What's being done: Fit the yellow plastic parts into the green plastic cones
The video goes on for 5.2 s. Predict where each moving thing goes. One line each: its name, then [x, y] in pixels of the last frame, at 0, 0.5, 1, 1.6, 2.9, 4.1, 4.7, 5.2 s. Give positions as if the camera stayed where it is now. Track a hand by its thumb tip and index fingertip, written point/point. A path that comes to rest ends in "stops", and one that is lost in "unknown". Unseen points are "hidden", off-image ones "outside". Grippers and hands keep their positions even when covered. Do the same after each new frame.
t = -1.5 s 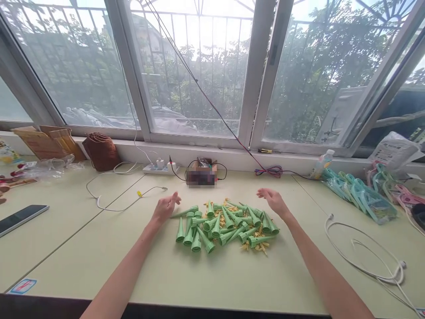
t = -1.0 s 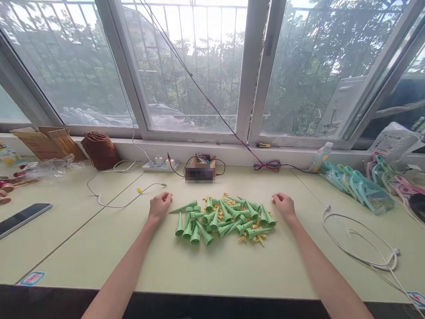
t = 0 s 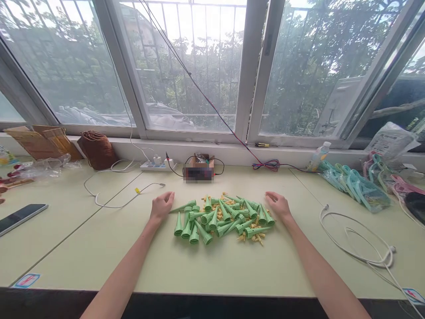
green plastic cone: [250, 210] [250, 210] [250, 210] hidden hidden [227, 199] [217, 197] [205, 189]
left hand: [175, 194]/[176, 196] [175, 194]/[176, 198] [176, 194]/[178, 196] [177, 194]/[178, 196] [178, 194]/[178, 199] [228, 205]/[229, 210] [220, 201]/[222, 200] [208, 189]/[209, 194]
right hand: [267, 198]/[265, 194] [266, 198]/[265, 194] [267, 197]/[265, 194] [239, 207]/[236, 203] [238, 208]/[236, 205] [233, 212]/[233, 202] [233, 211]/[230, 204] [239, 206]/[235, 203]

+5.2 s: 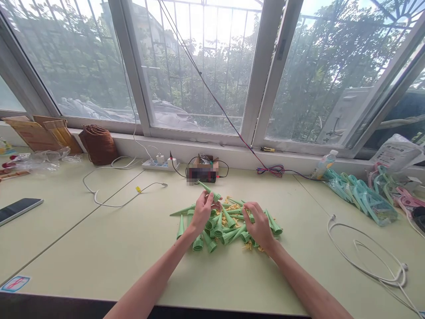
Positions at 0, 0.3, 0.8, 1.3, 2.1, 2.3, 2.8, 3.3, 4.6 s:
green plastic cone: [211, 191] [212, 191] [215, 192] [216, 193] [219, 194] [218, 192] [220, 196] stops
small yellow plastic part: hidden hidden hidden [234, 204] [226, 201] stops
left hand: [215, 192]/[215, 197] [216, 192]/[217, 197] [220, 197]/[221, 199] [221, 200]/[220, 201] [222, 199]/[222, 201] [220, 197]/[221, 202] [223, 199]/[222, 204] stops
right hand: [246, 211]/[242, 208] [248, 206]/[243, 204] [237, 204]/[233, 208] [236, 206]/[232, 208] [228, 206]/[224, 206] stops

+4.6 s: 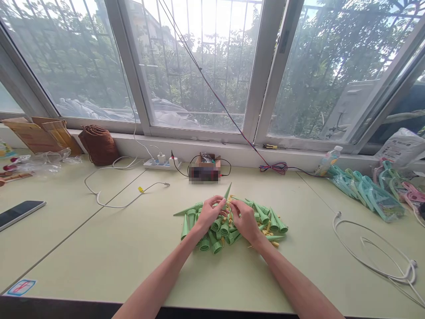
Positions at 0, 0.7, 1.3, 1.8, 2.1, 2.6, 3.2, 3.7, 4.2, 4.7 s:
left hand: [227, 199]/[228, 202] [228, 199]/[229, 202] [229, 201]/[229, 203] [229, 201]/[232, 202] [230, 208]/[233, 198] [232, 213]/[235, 198] [231, 212]/[235, 198] [230, 213]/[235, 198] stops

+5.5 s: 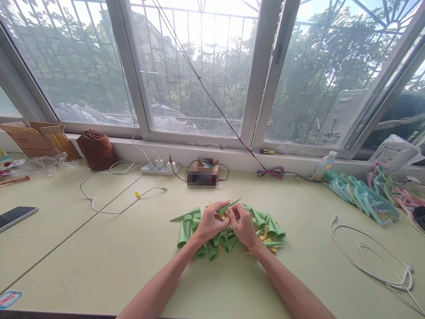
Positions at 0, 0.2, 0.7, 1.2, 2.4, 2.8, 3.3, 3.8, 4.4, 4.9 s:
small yellow plastic part: [228, 212] [228, 211] [230, 206] stops
left hand: [227, 218]/[232, 202] [228, 215]/[232, 201] [228, 209]/[229, 203] [228, 208]/[228, 207] [225, 204]/[226, 212] [229, 209]/[230, 207] [232, 216]/[227, 202] [232, 218]/[227, 200] [232, 218]/[228, 204] [232, 216]/[228, 203]

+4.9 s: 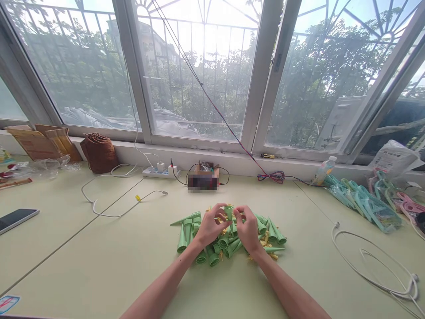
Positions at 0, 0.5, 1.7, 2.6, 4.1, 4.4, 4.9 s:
left hand: [233, 221]/[229, 207] [233, 219]/[229, 207] [226, 207]/[232, 222] [231, 216]/[230, 202] [226, 206]/[231, 215] stops

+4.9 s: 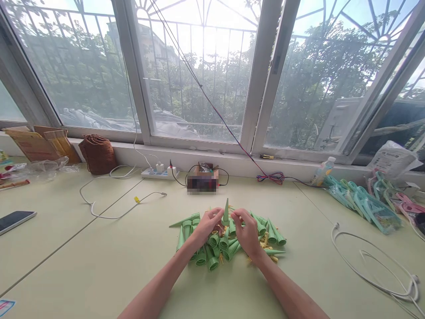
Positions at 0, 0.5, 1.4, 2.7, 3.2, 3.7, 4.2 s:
left hand: [226, 210]/[230, 215] [228, 213]/[229, 213] [229, 214]/[230, 211] [224, 208]/[227, 216] [229, 213]/[226, 203] [229, 214]/[231, 213] [232, 218]/[233, 212]

